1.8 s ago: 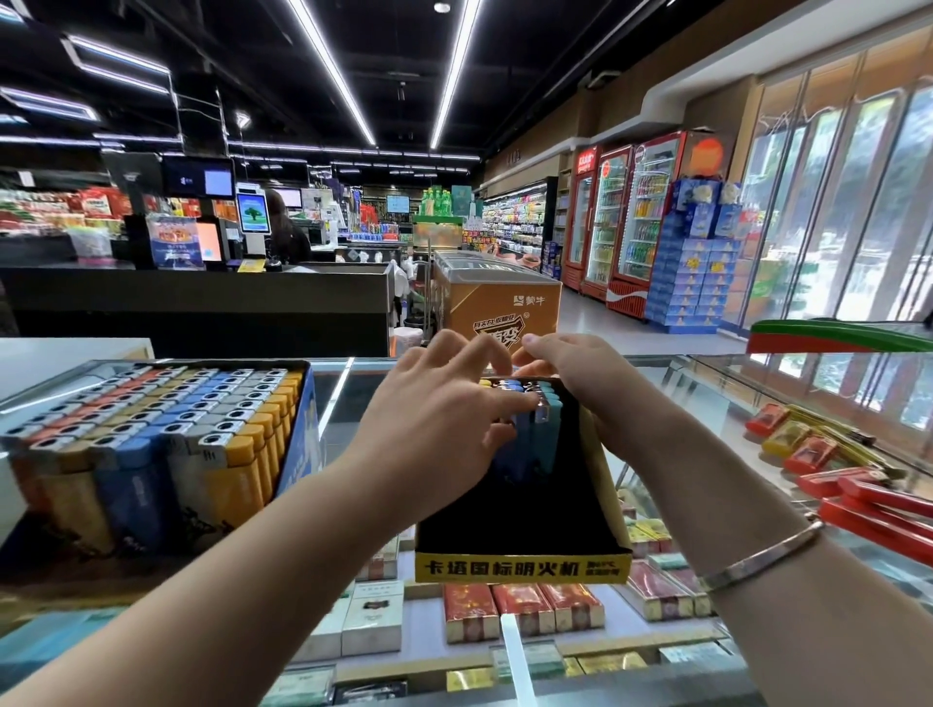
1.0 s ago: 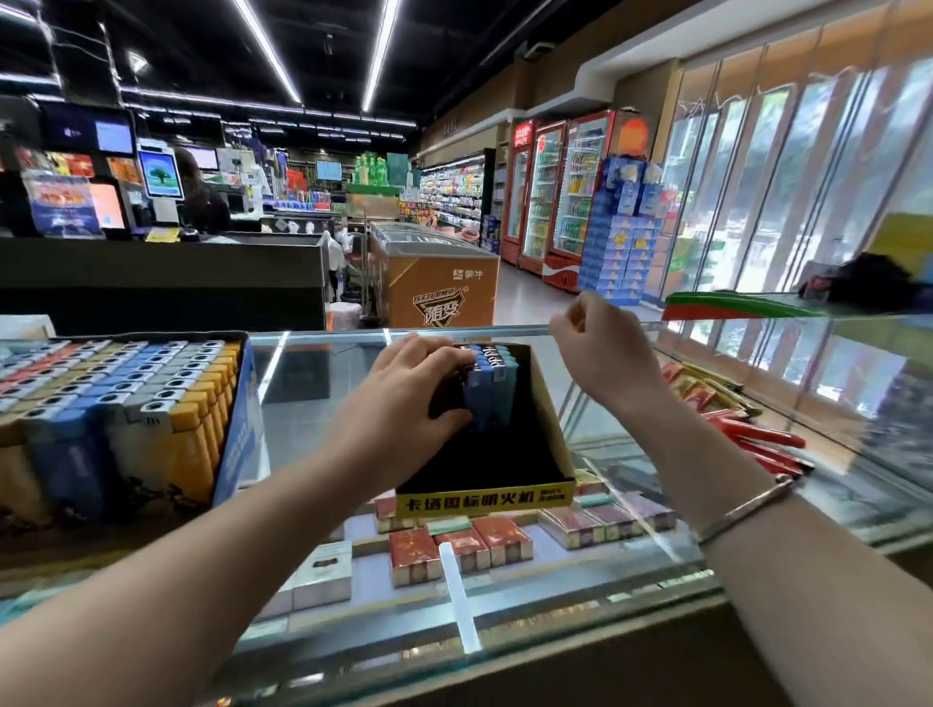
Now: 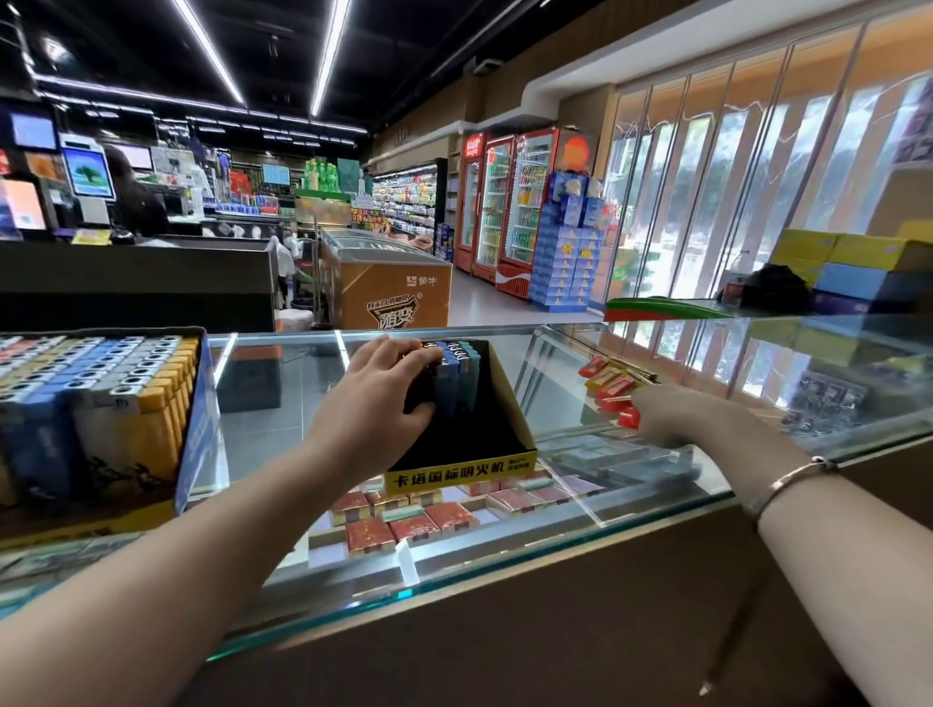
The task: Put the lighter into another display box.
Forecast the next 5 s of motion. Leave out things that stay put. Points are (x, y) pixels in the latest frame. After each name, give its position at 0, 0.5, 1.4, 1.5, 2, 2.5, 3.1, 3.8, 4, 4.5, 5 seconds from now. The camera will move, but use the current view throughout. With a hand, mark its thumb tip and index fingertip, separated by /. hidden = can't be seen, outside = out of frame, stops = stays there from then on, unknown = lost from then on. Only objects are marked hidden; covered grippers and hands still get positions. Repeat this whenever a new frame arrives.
red lighter: hidden hidden (572, 385) (557, 379) (425, 304) (379, 310) (344, 288) (323, 368) (315, 382) stops
red lighter: hidden hidden hidden hidden (444, 313) (405, 323) (402, 334) (421, 339) (420, 342) (420, 340) (425, 328)
red lighter: hidden hidden hidden hidden (457, 275) (416, 291) (412, 301) (428, 306) (424, 305) (421, 305) (437, 294)
red lighter: hidden hidden hidden hidden (454, 326) (401, 335) (402, 339) (421, 349) (422, 351) (421, 351) (428, 342)
left hand: (432, 397)/(437, 336) (434, 399)/(438, 334) (384, 402)/(426, 334) (374, 404)/(415, 335) (362, 406)/(386, 334) (394, 372)/(389, 300) (324, 312)/(340, 292) (348, 359)/(342, 334) (343, 373)/(349, 361) (336, 374)/(346, 364) (340, 365)/(325, 366)
right hand: (637, 423)/(633, 425) (647, 411)/(644, 417) (579, 419)/(568, 401) (562, 417)/(553, 395) (421, 289)/(421, 258) (382, 296)/(390, 276) (378, 300)/(386, 284) (407, 311)/(409, 292) (404, 311)/(402, 294) (401, 310)/(400, 295) (411, 281)/(418, 277)

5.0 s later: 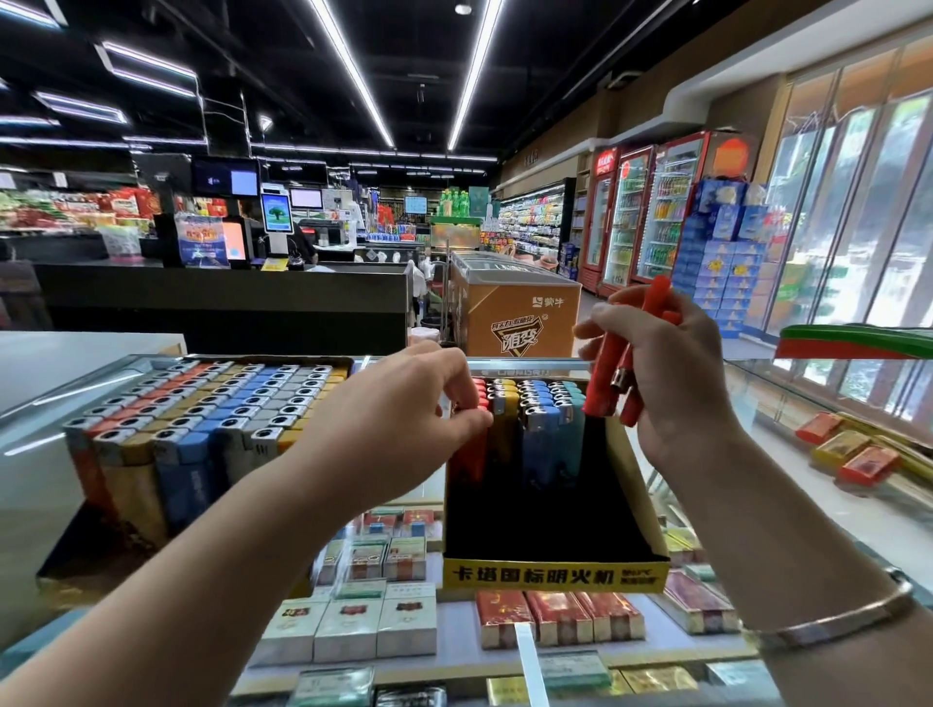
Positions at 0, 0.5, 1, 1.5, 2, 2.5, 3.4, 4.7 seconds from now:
red lighter: (606, 370) (572, 359) (532, 329) (515, 404) (480, 450) (480, 452) (461, 447) (479, 456)
red lighter: (641, 329) (617, 330) (610, 313) (624, 331) (597, 345) (597, 345) (586, 352) (552, 325)
red lighter: (636, 399) (610, 395) (594, 386) (618, 396) (597, 409) (596, 410) (590, 417) (566, 393)
left hand: (501, 414)/(482, 414) (572, 411)/(547, 385) (524, 374)/(529, 368) (506, 367)/(535, 333) (504, 406)/(527, 388) (493, 421)/(511, 406) (480, 421)/(497, 410) (559, 381)/(556, 358)
right hand: (590, 309)/(602, 304) (582, 287)/(574, 295) (585, 269)/(535, 273) (576, 311)/(581, 307) (555, 321)/(551, 327) (554, 321)/(551, 328) (544, 333)/(542, 335) (568, 273)/(525, 302)

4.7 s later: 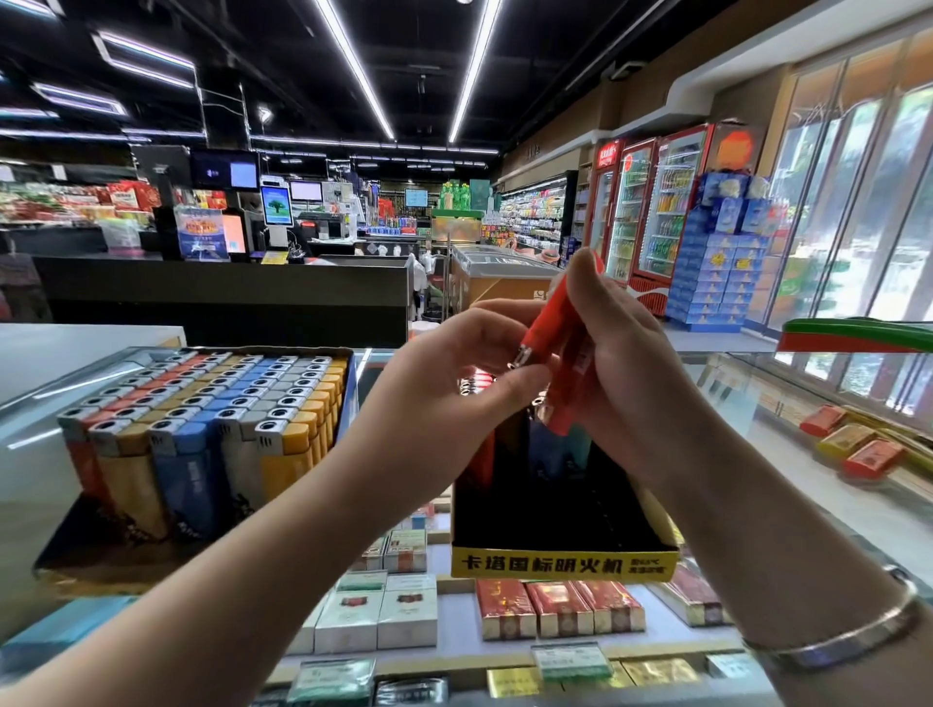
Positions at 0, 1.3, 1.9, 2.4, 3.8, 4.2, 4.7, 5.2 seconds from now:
black and yellow display box: (555, 484) (555, 484) (555, 484) (555, 484) (555, 484) (555, 484) (555, 484) (581, 472)
red lighter: (557, 313) (488, 459) (471, 448) (472, 459) hidden hidden hidden hidden
red lighter: (570, 383) (593, 380) (587, 367) (569, 357) (464, 457) (463, 460) (466, 451) (598, 437)
left hand: (563, 371)/(560, 347) (526, 434)/(527, 417) (499, 452)/(483, 414) (579, 433)/(572, 370) (495, 419)/(500, 402) (498, 432)/(500, 415) (499, 437)/(489, 420) (551, 458)/(523, 362)
right hand: (573, 261)/(529, 291) (597, 270)/(565, 319) (620, 257)/(562, 316) (612, 249)/(523, 319) (513, 362)/(519, 370) (514, 362)/(521, 367) (518, 361)/(522, 367) (557, 359)/(553, 365)

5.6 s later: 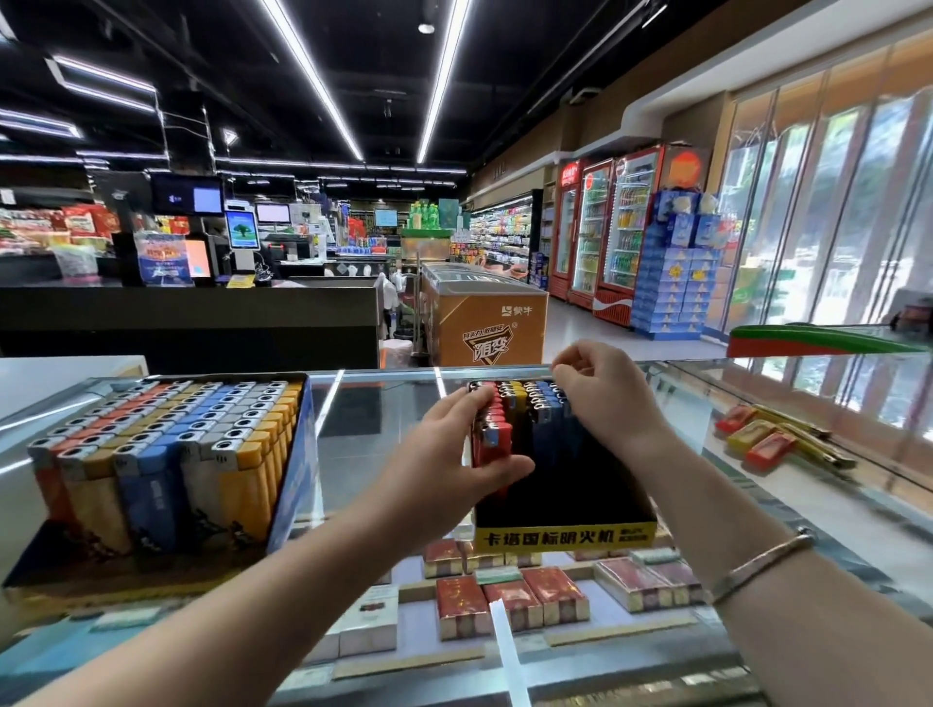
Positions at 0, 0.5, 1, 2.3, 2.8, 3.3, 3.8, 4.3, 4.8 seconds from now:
red lighter: (768, 450) hidden hidden hidden (564, 359) (521, 356) (512, 378) (503, 458) (484, 472)
yellow lighter: (749, 436) (749, 436) (749, 436) (686, 415) (595, 348) (577, 366) (597, 350) stops
left hand: (530, 462)/(497, 374) (573, 451)/(546, 376) (569, 454)/(539, 378) (562, 455)/(534, 393) (553, 460)/(503, 400) (528, 366)/(528, 350) (491, 352)/(507, 317) (518, 438)/(549, 402) (508, 453)/(531, 439)
right hand: (556, 364)/(547, 370) (765, 433)/(773, 450) (788, 417)/(771, 411) (703, 414)/(692, 415) (555, 306)/(562, 308) (540, 322)/(547, 331) (557, 310)/(559, 324) (568, 316)/(561, 330) (567, 315)/(564, 337)

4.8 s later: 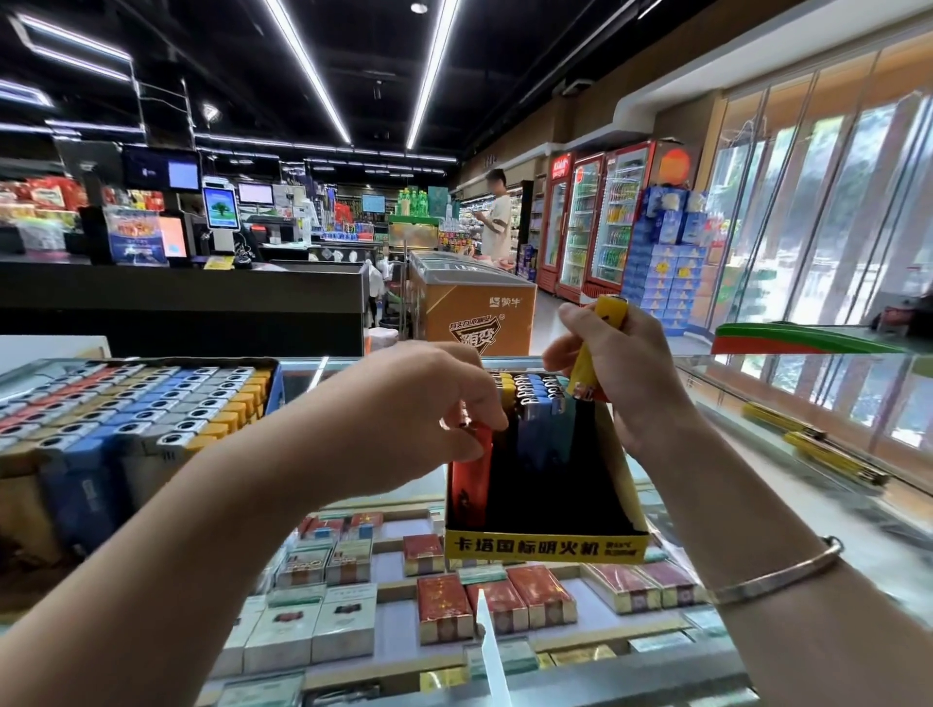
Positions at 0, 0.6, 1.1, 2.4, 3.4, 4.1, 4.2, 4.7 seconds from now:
red lighter: (469, 475) (438, 484) stops
yellow lighter: (596, 347) (582, 337) (542, 347) (486, 409) (471, 425) stops
red lighter: hidden (598, 386) (565, 362) (558, 355) (571, 367) (488, 362) (489, 363) (477, 466)
left hand: (495, 452)/(522, 438) (532, 439)/(532, 414) (498, 352)/(496, 343) (500, 376)/(516, 352) (501, 364)/(509, 354) (501, 367)/(501, 297) (491, 375)/(500, 299) (490, 462)/(513, 426)
right hand: (562, 302)/(558, 326) (567, 288)/(564, 312) (533, 317)/(534, 334) (520, 344)/(514, 363) (573, 278)/(546, 328) (549, 273)/(515, 321) (568, 284)/(537, 330) (514, 337)/(515, 373)

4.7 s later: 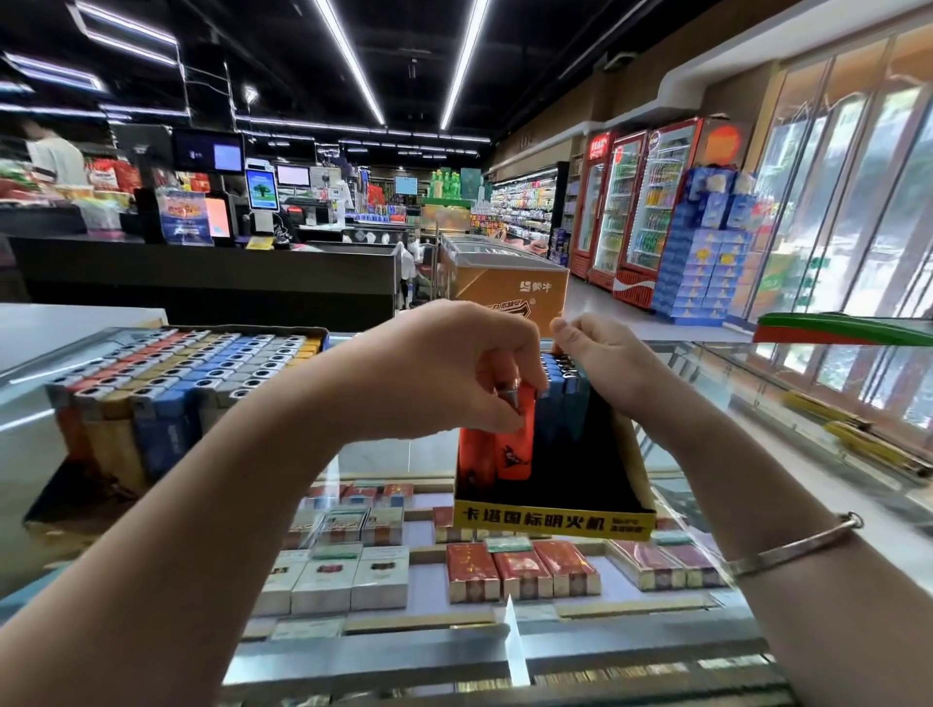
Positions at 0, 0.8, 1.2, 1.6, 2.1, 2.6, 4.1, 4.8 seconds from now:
black and yellow display box: (551, 446) (551, 446) (535, 444) (523, 440) (509, 424) (509, 425) (510, 422) (576, 435)
red lighter: (515, 431) (482, 443) (463, 437) (460, 428) (441, 393) (435, 391) (443, 378) (511, 438)
left hand: (527, 428)/(550, 395) (504, 443)/(540, 414) (471, 429)/(482, 400) (472, 422)/(502, 397) (467, 382)/(478, 360) (445, 372)/(457, 349) (466, 368)/(453, 337) (548, 375)/(544, 354)
right hand: (551, 314)/(550, 350) (542, 321)/(547, 347) (544, 323)/(545, 348) (536, 335)/(545, 345) (550, 336)/(544, 340) (551, 338)/(545, 341) (551, 339)/(545, 342) (603, 328)/(592, 332)

